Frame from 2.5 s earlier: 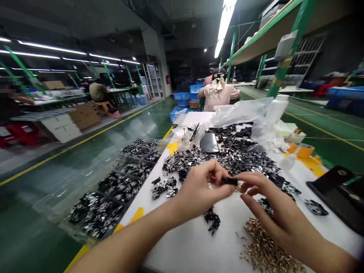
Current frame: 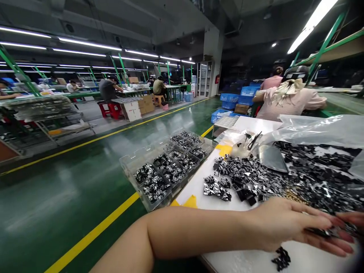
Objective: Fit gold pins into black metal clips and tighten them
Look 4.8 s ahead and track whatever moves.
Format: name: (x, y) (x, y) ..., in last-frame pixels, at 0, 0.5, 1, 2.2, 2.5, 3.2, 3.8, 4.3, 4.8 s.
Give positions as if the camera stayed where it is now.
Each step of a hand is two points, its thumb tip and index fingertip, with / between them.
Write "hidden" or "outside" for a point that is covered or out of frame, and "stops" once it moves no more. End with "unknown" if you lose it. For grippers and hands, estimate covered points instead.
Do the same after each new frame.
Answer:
black metal clip: (322, 231) (313, 217) (307, 188) (313, 194) (315, 197) (337, 215) (339, 215) (349, 220) (360, 228)
small gold pin: hidden hidden hidden hidden (315, 212) outside (357, 223) hidden hidden
left hand: (325, 225)/(350, 231) (328, 212)/(341, 209) (308, 184)/(311, 180) (316, 201)/(314, 186) (322, 205)/(312, 190) (345, 220)/(334, 205) (344, 223)/(338, 209) (355, 229)/(362, 220) (356, 219)/outside

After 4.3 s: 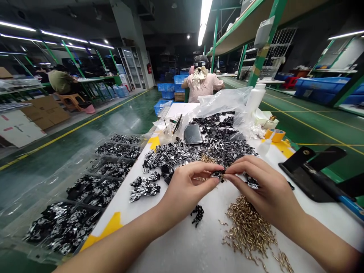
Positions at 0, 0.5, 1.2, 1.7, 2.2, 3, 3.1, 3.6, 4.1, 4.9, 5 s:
black metal clip: (219, 174) (222, 178) (225, 179) (224, 175) (223, 179) (229, 181) (230, 181) (227, 179) (229, 183) (231, 185) (232, 186)
left hand: (221, 180)/(225, 170) (219, 173)/(226, 169) (223, 180)/(223, 171) (222, 182)/(222, 169) (218, 185)/(226, 180) (219, 187)/(229, 185) (219, 187)/(230, 185) (214, 188)/(224, 189) (217, 194)/(224, 194) (219, 197)/(230, 197) (219, 196)/(230, 195)
right hand: (229, 176)/(228, 178) (233, 177)/(228, 177) (233, 179)/(227, 176) (230, 183)/(222, 174) (236, 189)/(232, 187) (241, 192)/(230, 190) (241, 193)/(231, 190) (240, 190)/(230, 187) (245, 197)/(232, 199) (247, 202)/(235, 201) (247, 200)/(235, 201)

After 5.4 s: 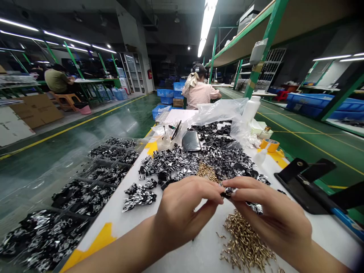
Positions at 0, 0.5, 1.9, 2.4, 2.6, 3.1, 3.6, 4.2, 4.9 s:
black metal clip: (229, 193) (225, 191) (221, 188) (226, 189) (225, 188) (227, 193) (228, 204) (226, 205) (223, 202)
blue-handled soldering iron: (338, 213) (338, 213) (338, 213) (338, 213) (338, 213) (357, 222) outside outside outside
left hand: (217, 200)/(227, 205) (215, 197)/(230, 188) (219, 197)/(229, 190) (219, 196)/(228, 189) (219, 196)/(230, 190) (227, 200)/(230, 188) (228, 207)/(229, 195) (229, 210)/(228, 200) (228, 210)/(226, 199)

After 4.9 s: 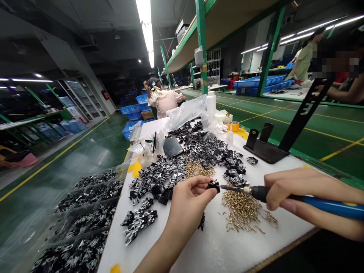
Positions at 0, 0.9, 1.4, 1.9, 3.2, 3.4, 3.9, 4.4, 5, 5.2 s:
black metal clip: (213, 187) (213, 188) (200, 178) (199, 178) (205, 180) (205, 178) (208, 180) (210, 181) stops
blue-handled soldering iron: (301, 199) (329, 171) (293, 161) (289, 157) stops
small gold pin: hidden hidden hidden hidden (219, 169) (220, 170) (218, 173) (218, 171) (216, 183) (217, 180)
left hand: (218, 191)/(215, 183) (215, 185)/(215, 183) (200, 174)/(204, 173) (199, 172)/(203, 172) (207, 175)/(203, 178) (210, 179)/(202, 173) (212, 182)/(209, 171) (215, 185)/(211, 174) (210, 186)/(211, 175) (213, 187)/(214, 177)
right hand: (281, 202)/(277, 218) (293, 168)/(279, 163) (285, 158)/(275, 157) unknown

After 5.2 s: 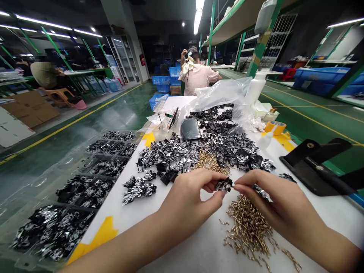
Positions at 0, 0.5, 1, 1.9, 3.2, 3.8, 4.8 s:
black metal clip: (224, 185) (226, 187) (229, 189) (232, 188) (227, 186) (228, 185) (232, 188)
left hand: (224, 192)/(229, 181) (226, 194)/(229, 185) (231, 198)/(231, 185) (238, 198)/(235, 183) (232, 197)/(233, 177) (230, 196)/(238, 177) (235, 200)/(242, 179)
right hand: (239, 190)/(239, 193) (236, 193)/(242, 197) (240, 190)/(238, 191) (241, 186)/(244, 188) (243, 194)/(235, 190) (246, 198)/(236, 194) (251, 201)/(242, 197)

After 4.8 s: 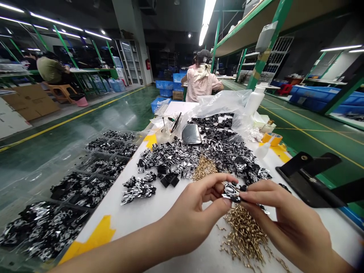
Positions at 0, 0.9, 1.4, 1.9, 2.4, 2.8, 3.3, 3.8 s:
black metal clip: (232, 192) (231, 193) (231, 195) (231, 195) (231, 195) (228, 195) (231, 200) (230, 203)
left hand: (234, 203)/(242, 184) (231, 205)/(240, 188) (229, 206)/(239, 190) (230, 206)/(242, 191) (232, 206)/(243, 189) (230, 207)/(243, 190) (230, 208)/(246, 191) (227, 210)/(236, 212)
right hand: (249, 206)/(242, 200) (248, 206)/(237, 202) (247, 207)/(238, 199) (246, 209)/(236, 200) (245, 206)/(237, 198) (245, 206)/(232, 199) (243, 200)/(239, 198) (242, 205)/(235, 200)

